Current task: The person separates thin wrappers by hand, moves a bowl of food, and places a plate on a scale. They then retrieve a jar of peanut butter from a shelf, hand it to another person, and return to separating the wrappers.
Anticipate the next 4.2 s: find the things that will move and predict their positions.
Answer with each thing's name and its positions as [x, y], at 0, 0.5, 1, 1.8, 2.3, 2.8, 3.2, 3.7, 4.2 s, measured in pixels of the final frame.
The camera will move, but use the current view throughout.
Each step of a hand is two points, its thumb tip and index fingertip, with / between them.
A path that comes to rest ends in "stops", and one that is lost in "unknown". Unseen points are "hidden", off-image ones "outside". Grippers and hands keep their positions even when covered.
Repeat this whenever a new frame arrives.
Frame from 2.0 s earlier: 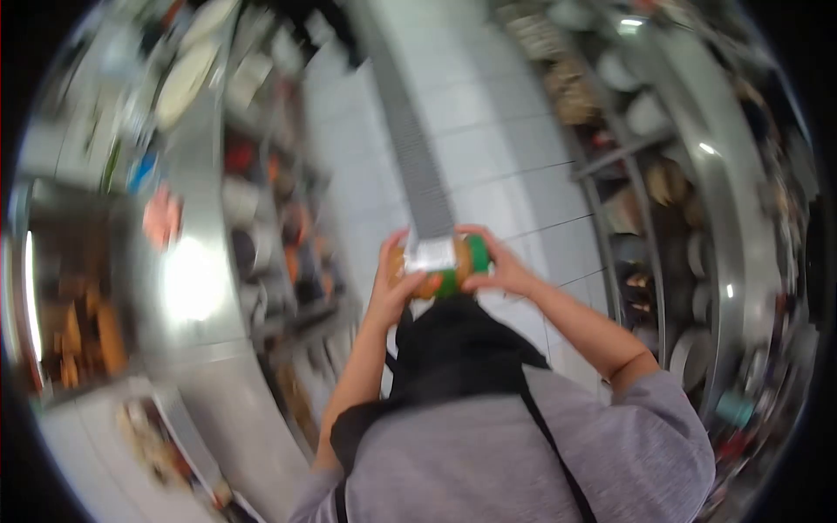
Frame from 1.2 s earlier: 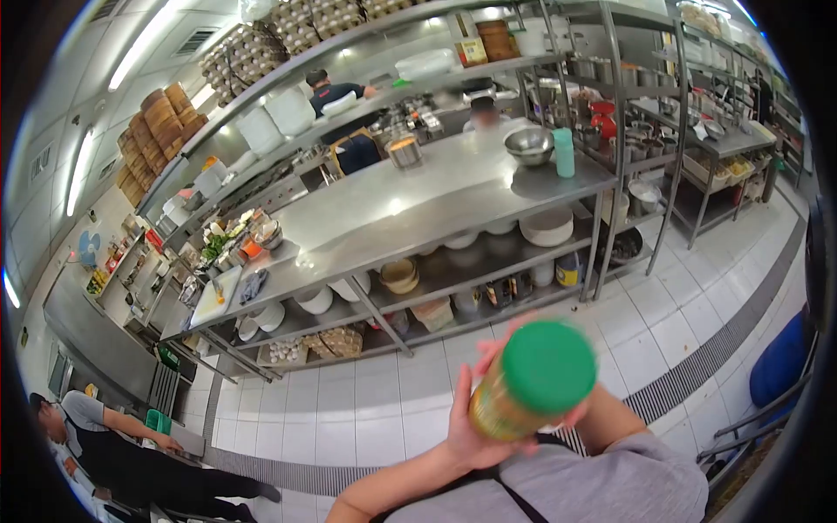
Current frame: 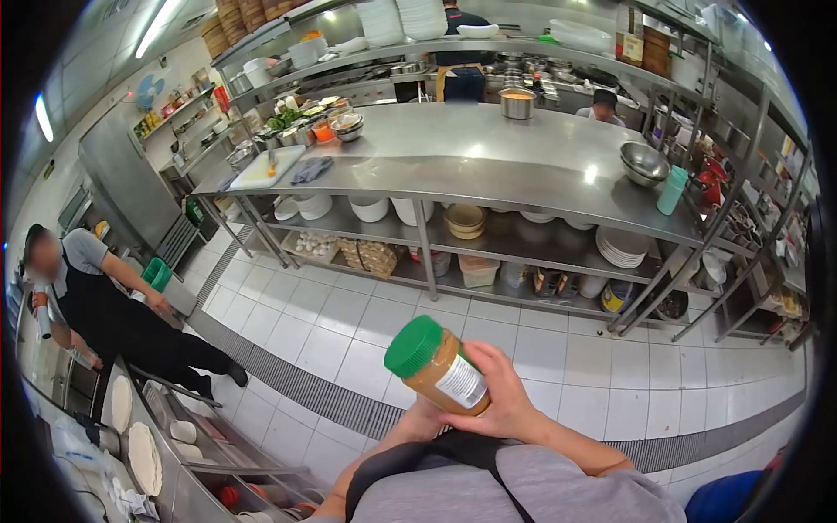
peanut butter jar with green lid: [438, 366] [452, 356] [463, 352] [703, 145] [663, 139] [658, 137] [504, 281] [402, 459] [260, 462]
left hand: [459, 376]/[473, 348] [455, 352]/[482, 345] [456, 336]/[485, 335] [490, 359]/[504, 349] [482, 360]/[495, 350] [490, 358]/[504, 351] [465, 335]/[456, 327] [380, 455]/[386, 451] [250, 508]/[240, 503]
right hand: [445, 415]/[459, 355] [453, 409]/[502, 334] [468, 402]/[500, 338] [675, 141]/[720, 164] [639, 139]/[681, 154] [635, 139]/[678, 147] [499, 284]/[504, 277] [409, 466]/[403, 461] [264, 437]/[261, 466]

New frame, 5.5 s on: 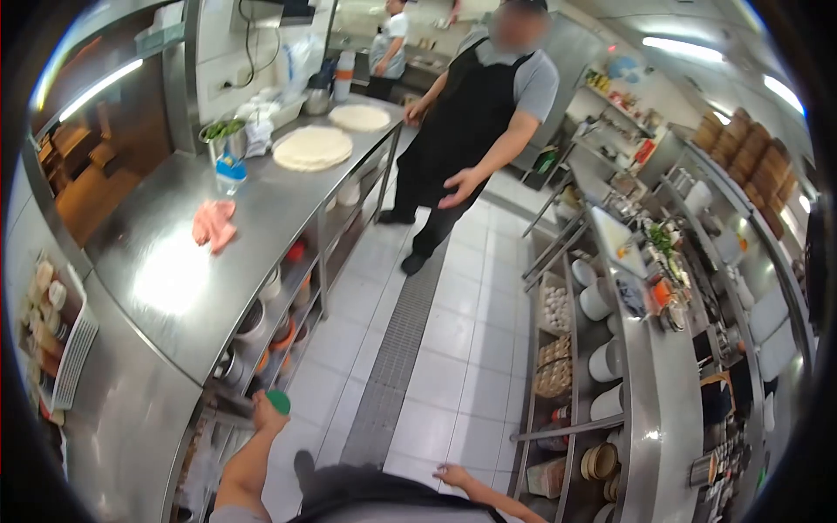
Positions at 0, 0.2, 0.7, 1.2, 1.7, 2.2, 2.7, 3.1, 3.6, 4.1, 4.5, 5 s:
peanut butter jar with green lid: [275, 405] [265, 391] hidden hidden hidden [265, 394] [176, 377] [328, 227] stops
left hand: [289, 417]/[263, 392] [278, 407]/[259, 380] [268, 400]/[266, 383] [265, 386]/[264, 377] [269, 388]/[256, 372] [272, 391]/[270, 359] [192, 323]/[200, 271] [175, 253]/[181, 225] [222, 344]/[237, 327] [226, 381]/[244, 370] [231, 383]/[251, 371] [209, 366]/[231, 357]
right hand: [429, 476]/[438, 468] [450, 487]/[456, 484] [442, 477]/[447, 470] [452, 481]/[458, 472] [451, 479]/[455, 471] [434, 477]/[436, 468] [425, 477]/[428, 470] [436, 492]/[434, 485] [430, 484]/[434, 478] [430, 481]/[433, 474] [430, 485]/[428, 478] [409, 490]/[415, 484]

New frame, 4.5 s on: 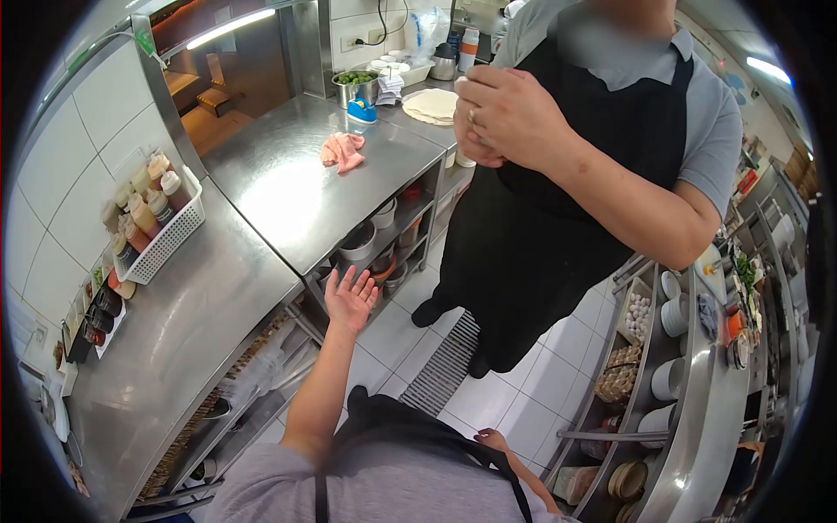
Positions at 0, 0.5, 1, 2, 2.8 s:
left hand: [335, 270]/[355, 268] [319, 253]/[341, 251] [282, 268]/[302, 266] [428, 148]/[430, 148] [419, 112]/[422, 116]
right hand: [473, 440]/[474, 434] [453, 436]/[461, 434] [408, 437]/[415, 439] [468, 152]/[468, 152] [437, 109]/[438, 109]

